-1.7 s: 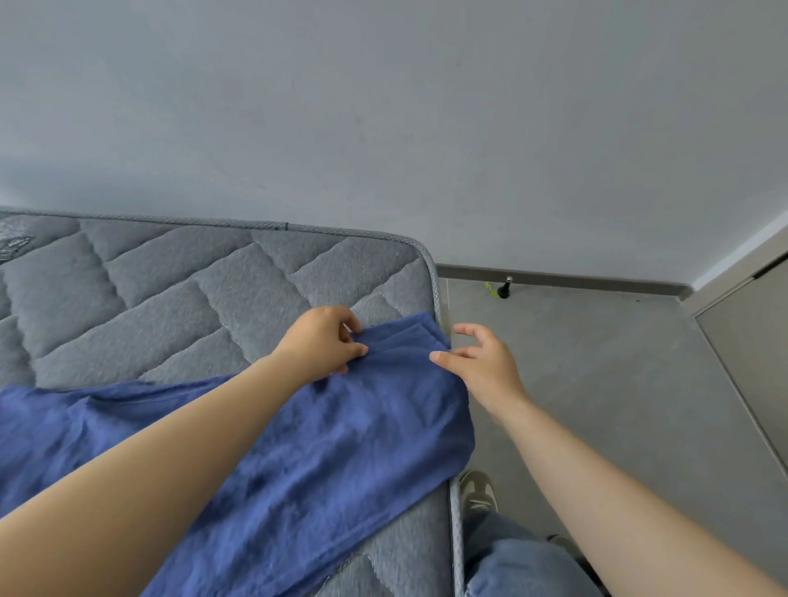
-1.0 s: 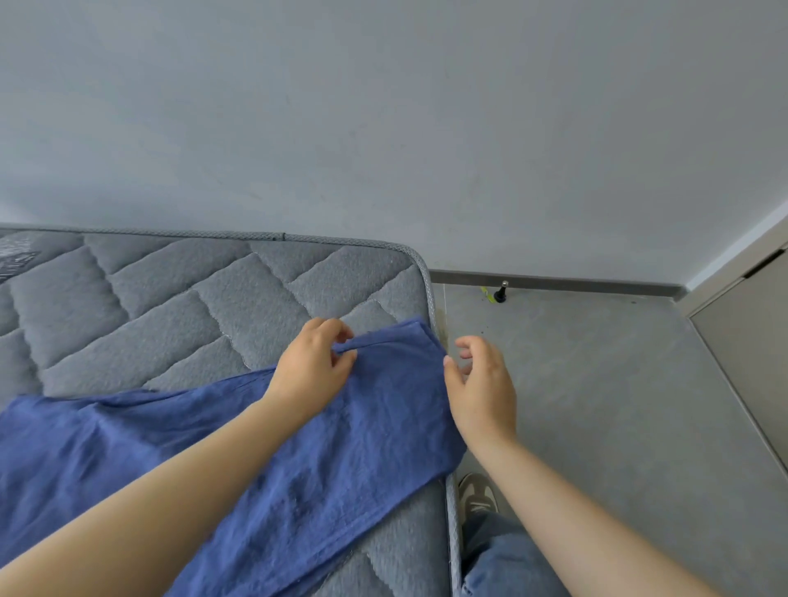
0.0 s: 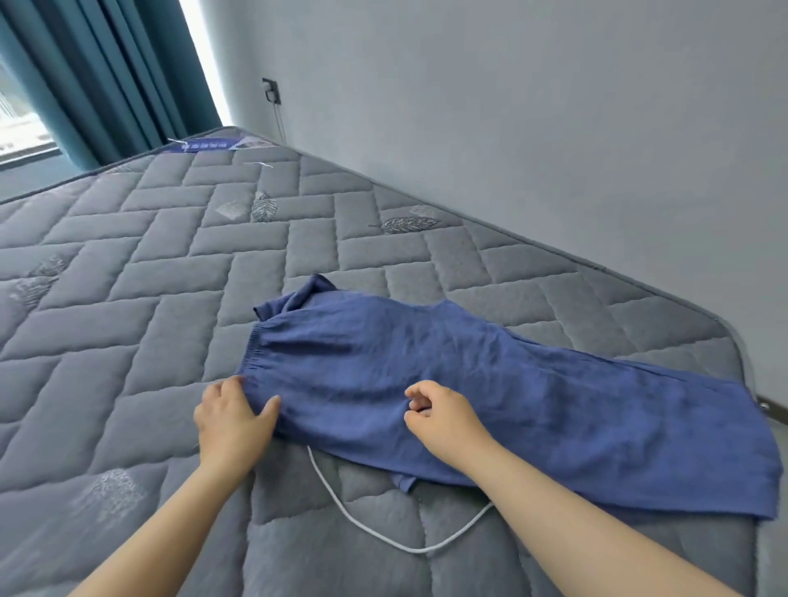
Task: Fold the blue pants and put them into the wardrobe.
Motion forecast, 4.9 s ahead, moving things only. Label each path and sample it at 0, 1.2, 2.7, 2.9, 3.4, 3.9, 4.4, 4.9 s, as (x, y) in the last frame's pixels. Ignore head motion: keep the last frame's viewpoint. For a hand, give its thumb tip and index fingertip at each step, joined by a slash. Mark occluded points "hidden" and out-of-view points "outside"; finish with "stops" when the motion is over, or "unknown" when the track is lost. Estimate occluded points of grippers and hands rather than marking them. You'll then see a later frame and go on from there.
blue pants: (486, 394) (491, 396) (600, 412) (603, 412) (613, 443) (631, 442) (624, 446) (652, 432)
left hand: (275, 401)/(240, 389) (371, 427)/(372, 403) (759, 480)/(757, 472) (772, 487)/(763, 475) (724, 414)/(728, 380) (731, 410)/(719, 388) (731, 420)/(726, 395) (726, 367)/(719, 351)
right hand: (411, 409)/(404, 393) (379, 335)/(396, 339) (723, 401)/(724, 414) (731, 400)/(729, 409) (756, 463)/(773, 461) (753, 462)/(761, 481) (747, 469)/(749, 474) (765, 442)/outside

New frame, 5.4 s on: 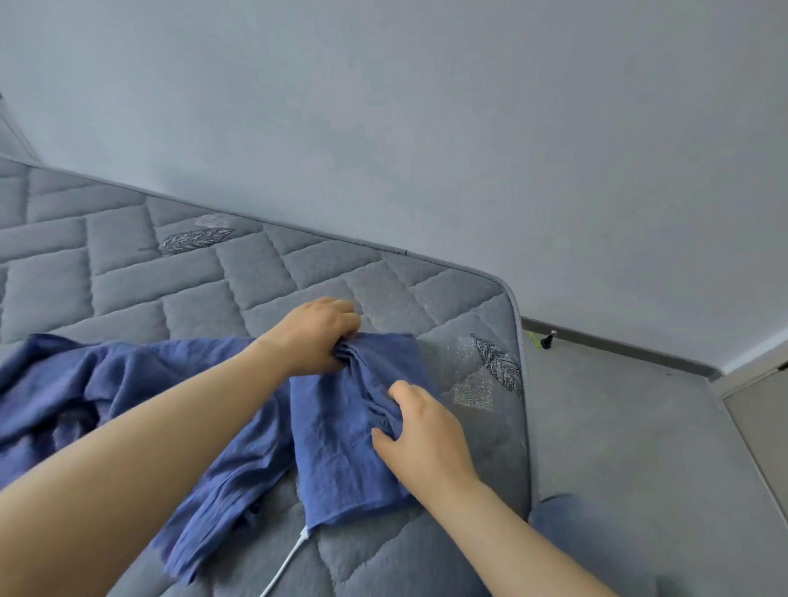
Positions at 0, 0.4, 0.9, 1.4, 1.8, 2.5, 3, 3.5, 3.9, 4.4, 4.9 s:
blue pants: (357, 425) (361, 411) (358, 414) (367, 422) (460, 336) outside hidden hidden hidden hidden hidden
left hand: (342, 357)/(345, 340) (297, 366)/(317, 358) (311, 380)/(279, 388) (338, 388)/(321, 395) (412, 283)/(413, 274) outside unknown
right hand: (374, 420)/(396, 412) (335, 455)/(343, 447) (358, 437)/(364, 438) (405, 399)/(418, 412) (510, 302)/(517, 321) outside unknown

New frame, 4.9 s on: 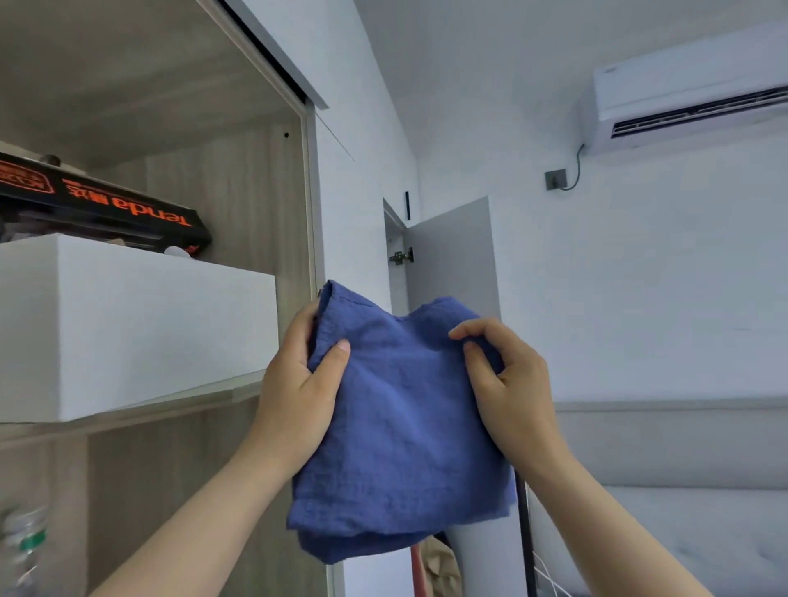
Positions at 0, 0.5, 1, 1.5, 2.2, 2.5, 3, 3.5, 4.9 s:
blue pants: (400, 421) (447, 391) (458, 362) (454, 355) (441, 349) (435, 344) (385, 303) (337, 327) (412, 322)
left hand: (342, 338)/(347, 304) (405, 341)/(406, 315) (429, 330)/(426, 308) (426, 334)/(427, 319) (418, 333)/(414, 317) (410, 327)/(407, 311) (368, 285)/(365, 273) (322, 322)/(305, 318) (481, 337)/(473, 326)
right hand: (472, 349)/(452, 341) (494, 347)/(485, 329) (489, 333)/(485, 310) (472, 337)/(468, 317) (450, 333)/(444, 317) (439, 326)/(433, 311) (387, 288)/(382, 276) (338, 318)/(334, 313) (507, 329)/(505, 314)

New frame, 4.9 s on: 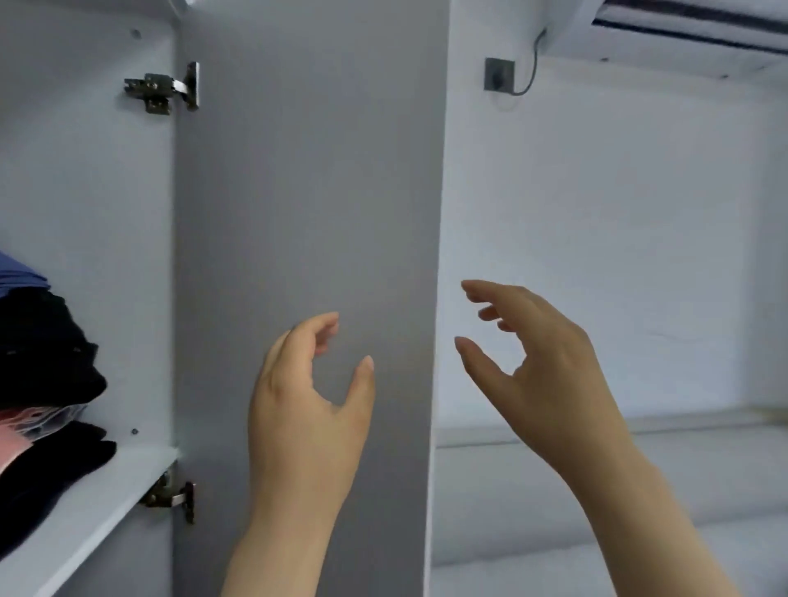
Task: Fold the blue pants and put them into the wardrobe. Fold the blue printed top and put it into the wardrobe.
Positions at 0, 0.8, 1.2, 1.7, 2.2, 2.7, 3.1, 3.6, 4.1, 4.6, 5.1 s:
left hand: (366, 360)/(341, 317) outside unknown
right hand: (460, 341)/(462, 286) outside unknown

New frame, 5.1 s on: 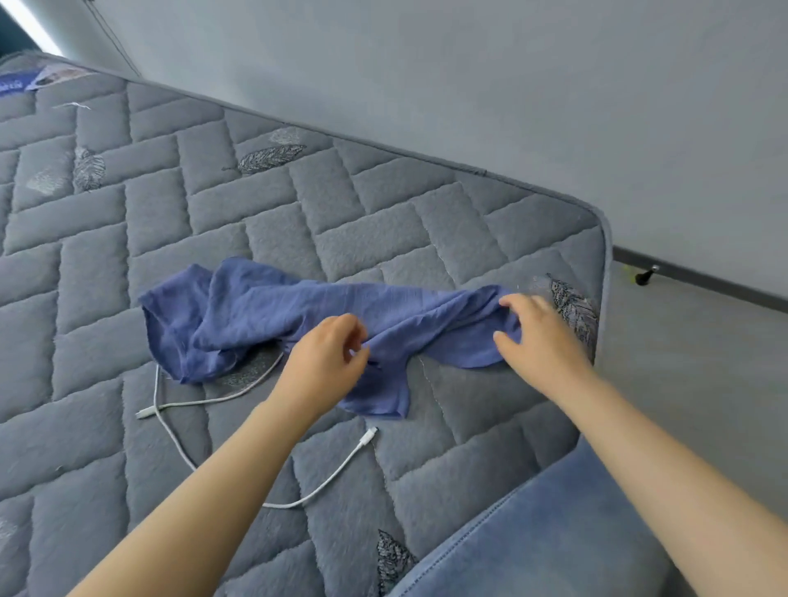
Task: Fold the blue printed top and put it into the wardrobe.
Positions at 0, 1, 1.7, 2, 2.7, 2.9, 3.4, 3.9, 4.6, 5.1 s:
blue printed top: (320, 318) (362, 298) (414, 316) (393, 319) (392, 314) (417, 308) (446, 304) (448, 251) (482, 63) hidden
left hand: (360, 348)/(358, 344) (403, 335)/(399, 314) (452, 294)/(425, 289) (362, 355)/(363, 331) (323, 297)/(321, 304) (331, 284)/(327, 275) (364, 287)/(326, 262) (284, 131)/(297, 146) unknown
right hand: (500, 332)/(502, 306) (533, 331)/(539, 305) (555, 299)/(567, 311) (511, 336)/(510, 292) (510, 314)/(511, 315) (560, 265)/(549, 275) (595, 269)/(580, 258) (739, 120)/(712, 159) unknown

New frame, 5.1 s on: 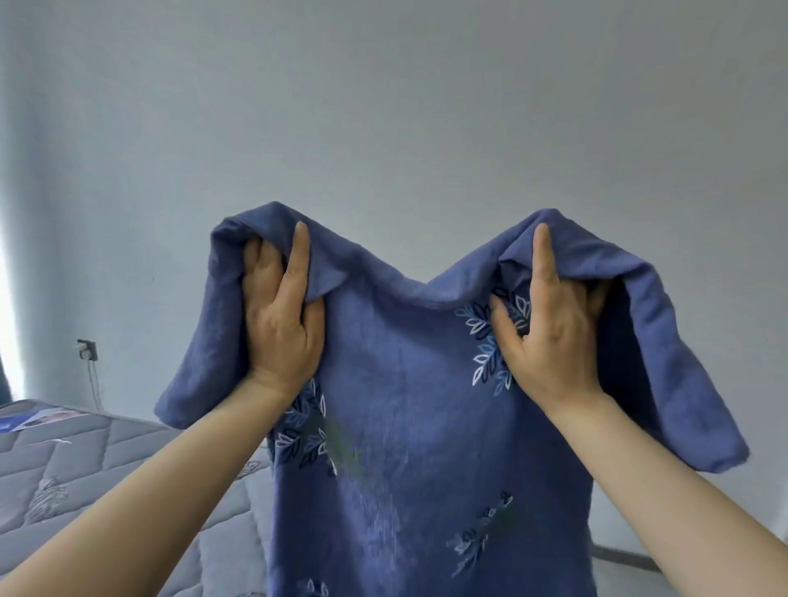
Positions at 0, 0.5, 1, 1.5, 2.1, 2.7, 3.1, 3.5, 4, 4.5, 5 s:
blue printed top: (425, 431) (388, 496) (370, 595) (370, 595) (400, 564) (379, 589) outside outside outside outside outside
left hand: (302, 269)/(293, 224) (330, 393)/(324, 362) (366, 534)/(357, 518) (441, 494)/(436, 482) (443, 463)/(444, 462) (429, 561)/(426, 558) outside outside outside outside outside
right hand: (497, 291)/(551, 229) (434, 404)/(456, 364) (434, 541)/(443, 507) (498, 519)/(501, 507) (513, 501)/(518, 497) (487, 579)/(498, 588) outside outside outside outside outside

